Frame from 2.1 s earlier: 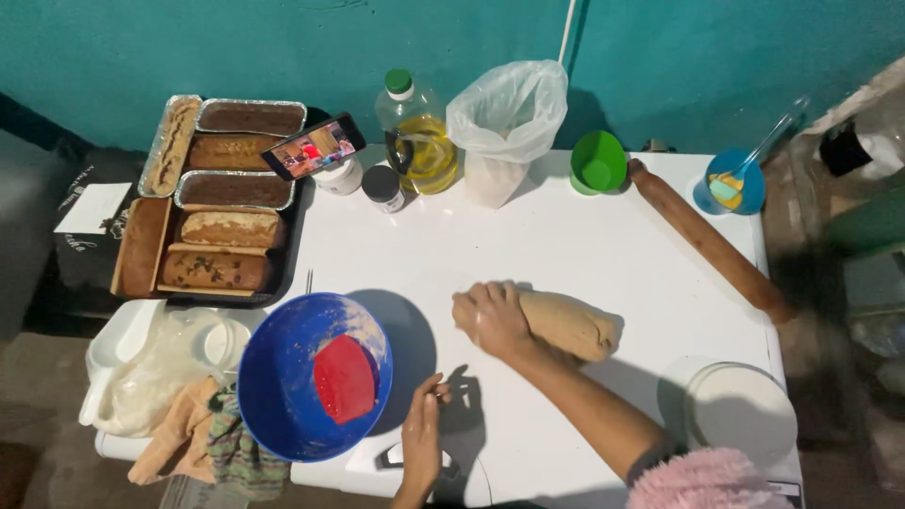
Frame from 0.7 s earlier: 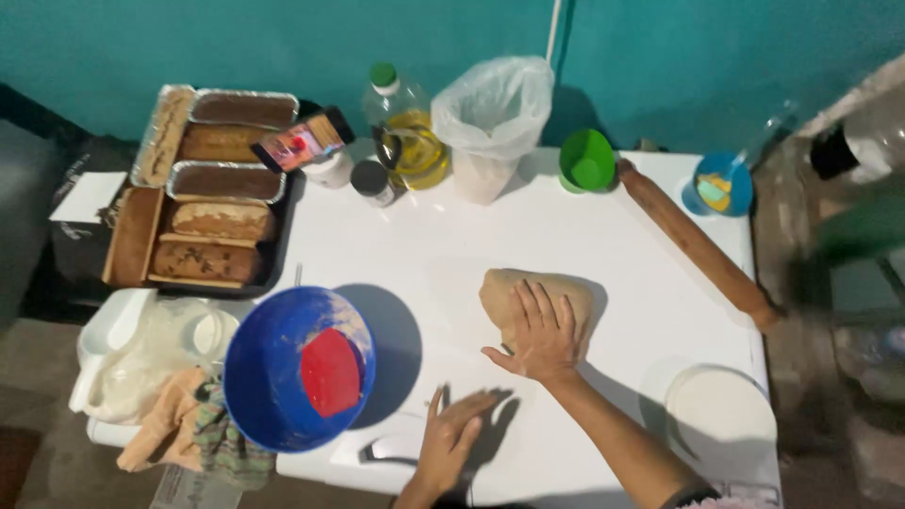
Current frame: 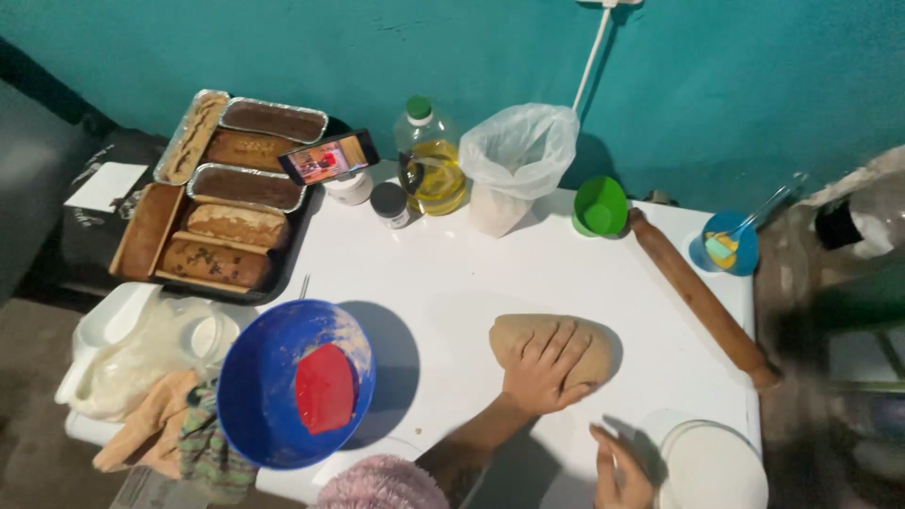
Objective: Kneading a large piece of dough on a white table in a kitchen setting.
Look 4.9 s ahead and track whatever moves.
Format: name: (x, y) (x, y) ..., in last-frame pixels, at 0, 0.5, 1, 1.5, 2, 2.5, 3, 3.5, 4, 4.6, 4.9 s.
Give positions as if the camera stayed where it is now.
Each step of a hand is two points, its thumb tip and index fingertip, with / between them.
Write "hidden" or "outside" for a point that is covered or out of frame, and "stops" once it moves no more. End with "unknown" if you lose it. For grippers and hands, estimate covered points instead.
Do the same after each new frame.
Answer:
large lump of tan dough: (552, 351) (559, 365) (506, 370) (579, 367) (546, 384) (534, 332) (561, 321) (527, 401) (557, 330) (551, 333) (507, 380)
left hand: (593, 384)/(586, 336) (569, 424)/(572, 383) (457, 396)/(457, 362) (595, 374)/(587, 332) (527, 461)/(530, 413) (480, 359)/(479, 321) (610, 305)/(601, 286) (460, 455)/(472, 445) (549, 354)/(529, 308) (540, 324)/(545, 315) (434, 424)/(447, 398)
right hand: (599, 444)/(592, 431) (618, 445)/(622, 416) (472, 367)/(480, 337) (648, 480)/(651, 459) (528, 399)/(560, 340) (510, 343)/(546, 306) (610, 445)/(635, 412) (483, 439)/(497, 386) (566, 372)/(582, 344) (636, 341)/(635, 316) (453, 405)/(470, 362)

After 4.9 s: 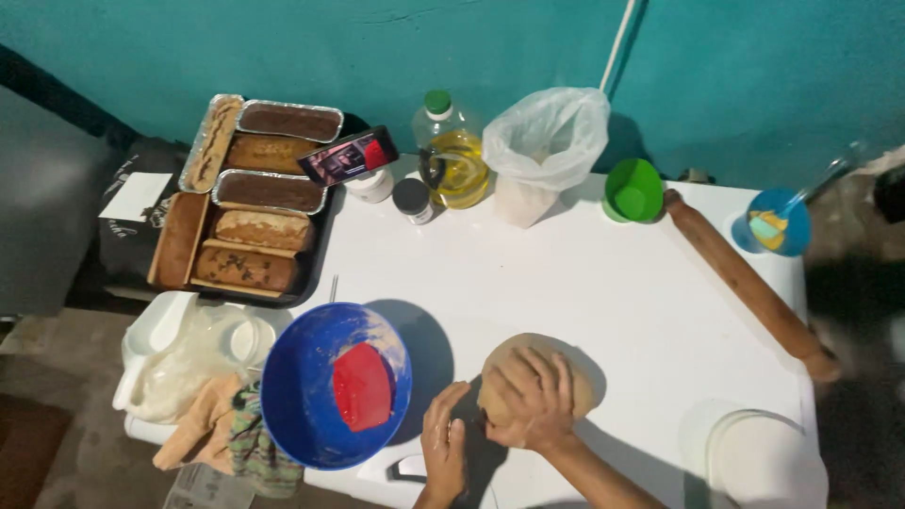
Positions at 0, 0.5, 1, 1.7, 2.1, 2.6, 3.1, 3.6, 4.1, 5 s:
large lump of tan dough: (537, 379) (534, 320) (568, 286) (539, 338) (580, 355) (586, 322) (527, 305) (558, 386) (558, 372) (562, 358)
left hand: (463, 424)/(476, 396) (513, 358)/(495, 316) (599, 267)/(584, 252) (463, 398)/(474, 377) (599, 366)/(592, 320) (577, 334)/(578, 306) (463, 400)/(475, 390) (599, 424)/(601, 369) (563, 406)/(572, 383) (609, 381)/(600, 332)
right hand: (482, 404)/(498, 360) (538, 314)/(541, 290) (640, 426)/(652, 396) (476, 342)/(487, 323) (610, 414)/(612, 390) (674, 399)/(677, 361) (476, 306)/(491, 288) (688, 483)/(691, 458) (579, 394)/(594, 349) (671, 454)/(674, 433)

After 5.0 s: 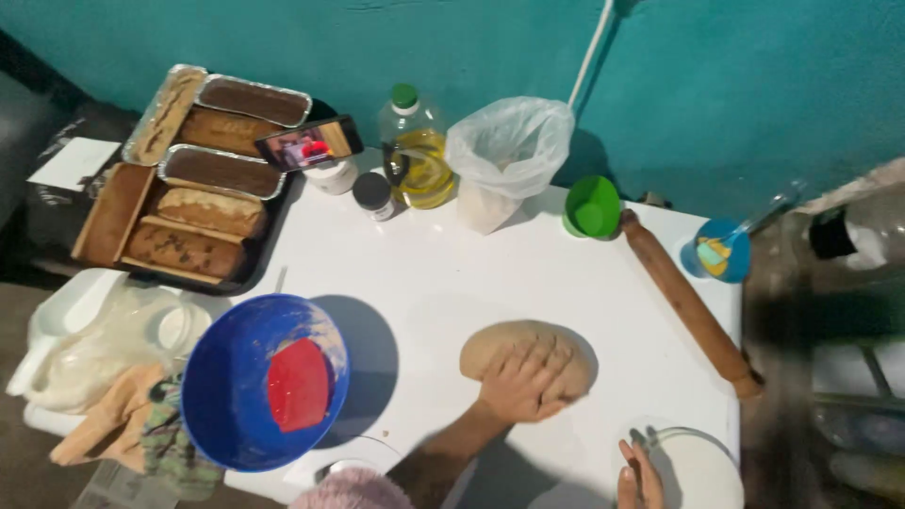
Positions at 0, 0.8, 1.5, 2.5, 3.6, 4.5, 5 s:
large lump of tan dough: (527, 362) (526, 361) (545, 331) (537, 357) (514, 364) (549, 363) (498, 353)
left hand: (572, 387)/(566, 338) (390, 425)/(417, 403) (575, 305)/(560, 293) (495, 361)/(491, 310) (432, 424)/(450, 416) (577, 407)/(573, 356) (458, 421)/(441, 378)
right hand: (625, 460)/(630, 440) (465, 377)/(484, 338) (626, 429)/(635, 408) (546, 387)/(560, 356) (471, 376)/(467, 354) (643, 364)/(657, 334) (477, 360)/(476, 322)

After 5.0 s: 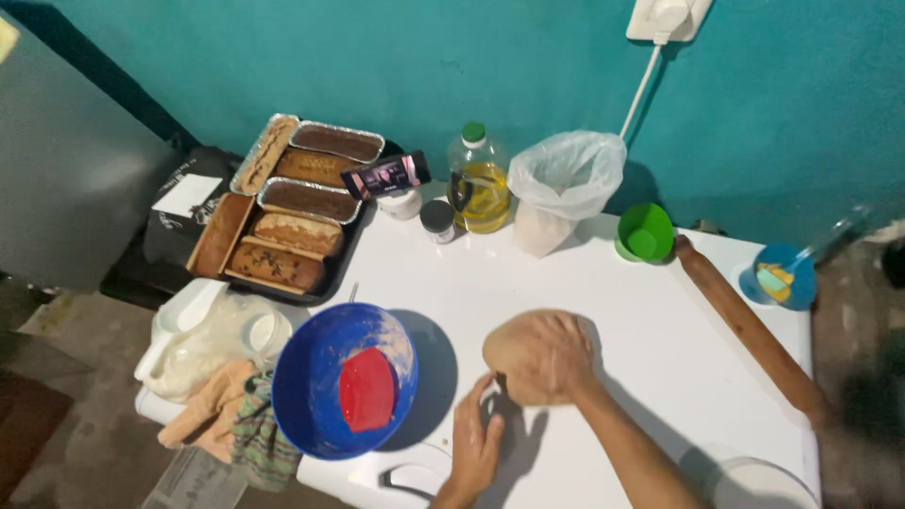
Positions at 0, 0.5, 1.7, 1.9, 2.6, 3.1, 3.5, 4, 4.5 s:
large lump of tan dough: (537, 358) (562, 361) (578, 329) (580, 339) (555, 409) (561, 325) (572, 297) (521, 405) (537, 387)
left hand: (499, 416)/(484, 378) (606, 368)/(593, 328) (602, 352)/(598, 307) (606, 351)/(608, 315) (441, 408)/(468, 400) (591, 332)/(581, 290) (622, 326)/(609, 290) (432, 470)/(449, 461) (582, 382)/(569, 335)
right hand: (518, 362)/(517, 328) outside/(676, 497) (596, 426)/(609, 398) (633, 472)/(645, 453) (483, 432)/(502, 377) (644, 438)/(640, 418) (719, 470)/(718, 438) (458, 387)/(471, 360) (565, 480)/(577, 457)

